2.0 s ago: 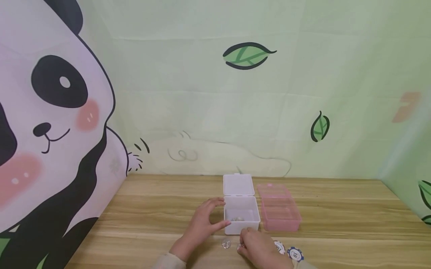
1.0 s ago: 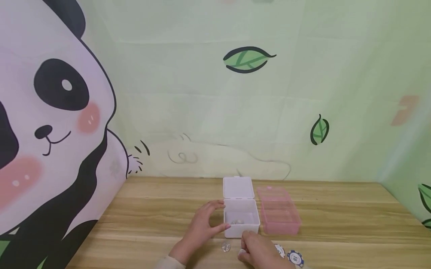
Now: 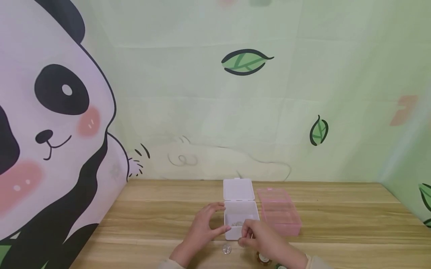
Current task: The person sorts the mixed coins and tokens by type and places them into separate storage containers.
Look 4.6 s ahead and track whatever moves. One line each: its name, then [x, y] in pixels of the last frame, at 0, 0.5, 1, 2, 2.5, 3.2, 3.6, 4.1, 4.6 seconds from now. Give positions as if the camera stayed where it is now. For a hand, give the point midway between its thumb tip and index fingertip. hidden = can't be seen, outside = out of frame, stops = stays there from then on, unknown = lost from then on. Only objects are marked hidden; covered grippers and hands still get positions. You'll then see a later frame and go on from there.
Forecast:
silver coin: [240, 241] [241, 226] [240, 219] [237, 220] [238, 221] [240, 222] stops
right hand: [237, 233] [238, 219] [237, 211] stops

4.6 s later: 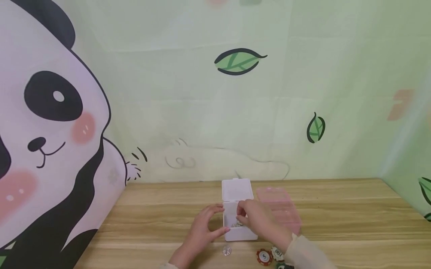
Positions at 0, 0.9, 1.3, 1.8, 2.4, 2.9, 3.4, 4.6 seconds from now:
right hand: [234, 211] [227, 233] [224, 239] [224, 243] [224, 241] [225, 242] [226, 244] [226, 247]

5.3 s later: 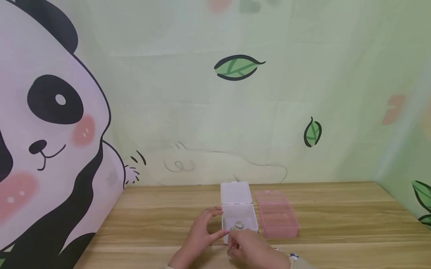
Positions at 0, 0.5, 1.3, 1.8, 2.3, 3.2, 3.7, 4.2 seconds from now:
silver coin: [230, 252] [233, 237] [233, 223] [232, 225] [233, 227] [236, 225] [235, 226] hidden
right hand: [226, 241] [229, 228] [230, 214] [229, 217] [230, 218] [232, 214] stops

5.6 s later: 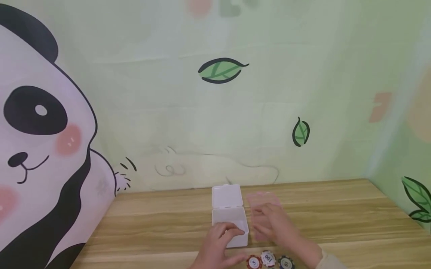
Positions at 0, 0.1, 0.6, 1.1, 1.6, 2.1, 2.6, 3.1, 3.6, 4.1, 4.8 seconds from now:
red poker chip: [254, 262] [254, 262] [254, 262] [254, 262] [254, 262] [253, 262] [254, 263] [253, 263] [253, 264] [256, 262] [257, 237]
left hand: [242, 235] [243, 236] [248, 241] [250, 242] [249, 244] [248, 248] [248, 249] [247, 250] [247, 251] [251, 250] [254, 229]
right hand: [247, 210] [249, 210] [262, 208] [268, 208] [272, 210] stops

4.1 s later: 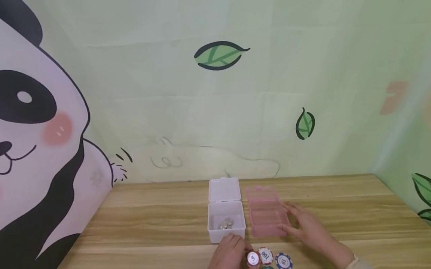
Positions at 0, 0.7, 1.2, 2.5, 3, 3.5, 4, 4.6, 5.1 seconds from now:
red poker chip: [253, 259] [255, 234] [257, 218] [259, 221] stops
left hand: [248, 246] [251, 225] [252, 212] [253, 208] [254, 205] [258, 222] [259, 236] unknown

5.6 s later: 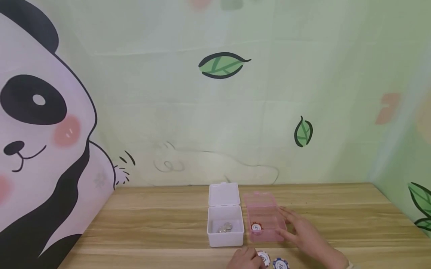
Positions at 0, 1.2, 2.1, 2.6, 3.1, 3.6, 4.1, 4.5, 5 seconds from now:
green poker chip: hidden [265, 264] [260, 233] [259, 221] [260, 220] [260, 219] [264, 219] [263, 223] [266, 226]
left hand: [259, 260] [255, 250] [254, 225] [253, 215] [253, 214] [254, 213] [258, 214] stops

